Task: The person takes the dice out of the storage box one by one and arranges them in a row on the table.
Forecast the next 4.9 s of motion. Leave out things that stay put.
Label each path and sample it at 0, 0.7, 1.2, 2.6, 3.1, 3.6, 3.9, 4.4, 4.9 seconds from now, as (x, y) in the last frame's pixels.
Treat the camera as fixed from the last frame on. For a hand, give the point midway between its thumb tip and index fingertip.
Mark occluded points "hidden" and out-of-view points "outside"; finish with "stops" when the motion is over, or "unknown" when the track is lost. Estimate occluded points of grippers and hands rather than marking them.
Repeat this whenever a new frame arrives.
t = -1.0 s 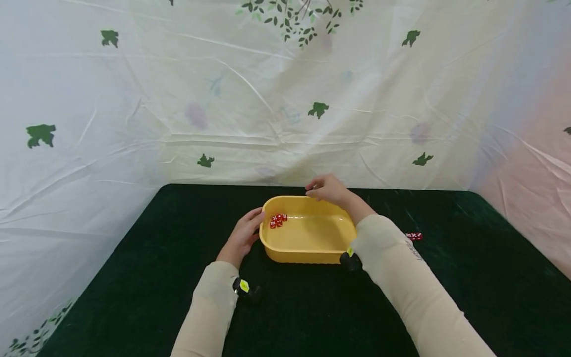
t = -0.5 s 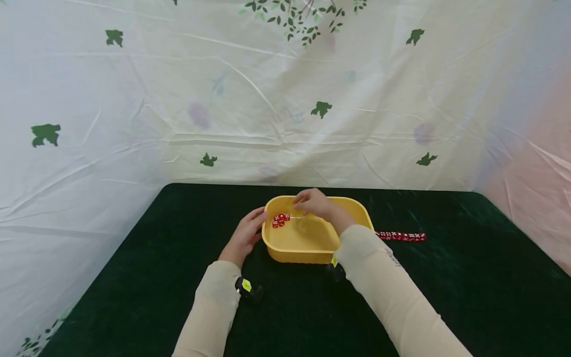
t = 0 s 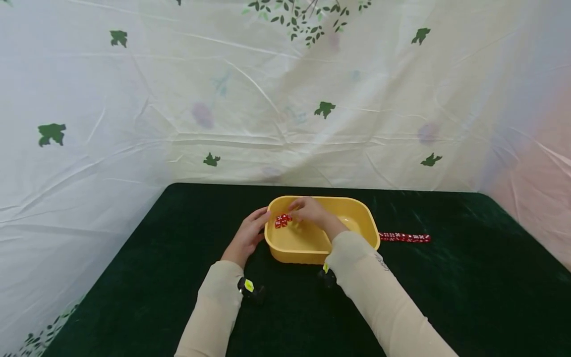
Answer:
red die with white pips: (290, 217) (290, 217) (291, 218) (293, 223) (300, 218) (320, 208) (337, 204) (364, 200) (389, 200)
right hand: (290, 213) (290, 217) (289, 219) (292, 229) (299, 220) (319, 210) (335, 206) (362, 201) (388, 201)

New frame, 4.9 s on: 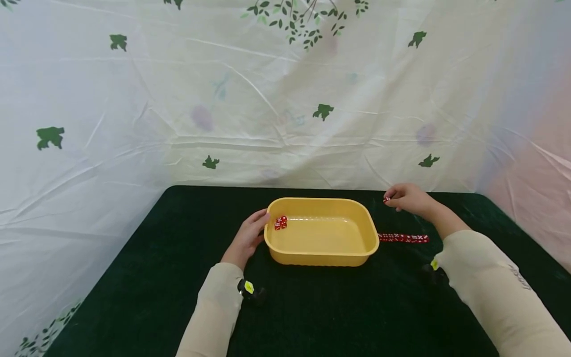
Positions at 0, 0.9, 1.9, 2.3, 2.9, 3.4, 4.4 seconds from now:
red die with white pips: (386, 200) (419, 220) (433, 236) stops
right hand: (385, 201) (418, 220) (433, 235) (432, 238) (430, 240) (436, 227) (395, 187)

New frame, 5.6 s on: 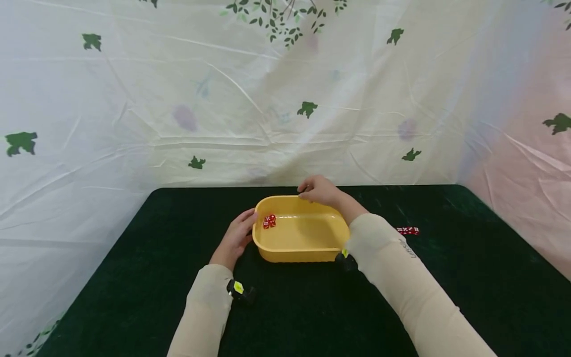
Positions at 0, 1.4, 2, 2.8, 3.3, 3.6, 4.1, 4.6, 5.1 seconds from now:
red die with white pips: (272, 224) (272, 224) (272, 224) (272, 225) (271, 225) (271, 226) (270, 225) (270, 222) (280, 212)
right hand: (299, 194) (273, 220) (273, 223) (272, 225) (272, 228) (272, 229) (270, 228) (270, 221) (280, 212)

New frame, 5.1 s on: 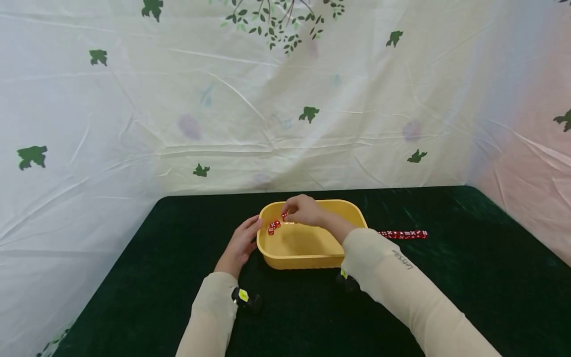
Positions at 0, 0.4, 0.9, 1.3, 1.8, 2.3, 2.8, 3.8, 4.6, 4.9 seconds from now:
red die with white pips: (285, 217) (308, 202) (344, 186) (373, 182) (403, 186) (421, 201) (429, 215) (430, 233) stops
right hand: (285, 218) (308, 203) (344, 188) (372, 183) (401, 187) (421, 201) (430, 214) (430, 231) stops

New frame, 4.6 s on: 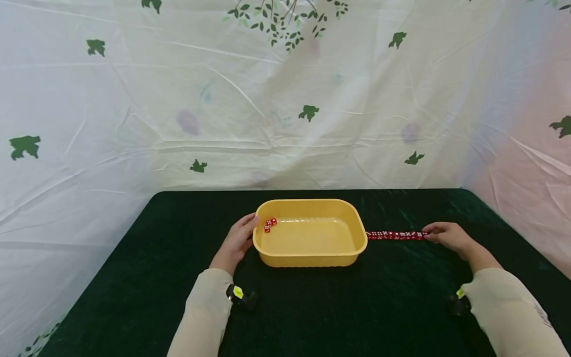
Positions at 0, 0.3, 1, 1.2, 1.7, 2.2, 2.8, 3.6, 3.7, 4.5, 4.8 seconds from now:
right hand: (425, 234) (426, 232) (426, 204) (420, 193) (386, 176) (347, 175) (304, 187) (270, 217) (269, 220) (265, 229) (266, 230)

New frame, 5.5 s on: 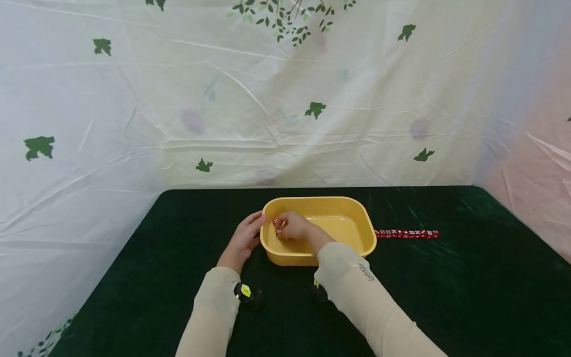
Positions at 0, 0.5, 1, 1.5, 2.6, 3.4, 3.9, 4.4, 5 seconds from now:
red die with white pips: (278, 233) (278, 232) (280, 227) (292, 215) (366, 192) (415, 206) (439, 218) (446, 230) (441, 234)
right hand: (278, 233) (278, 234) (280, 231) (292, 218) (365, 194) (414, 207) (436, 218) (444, 230) (439, 234)

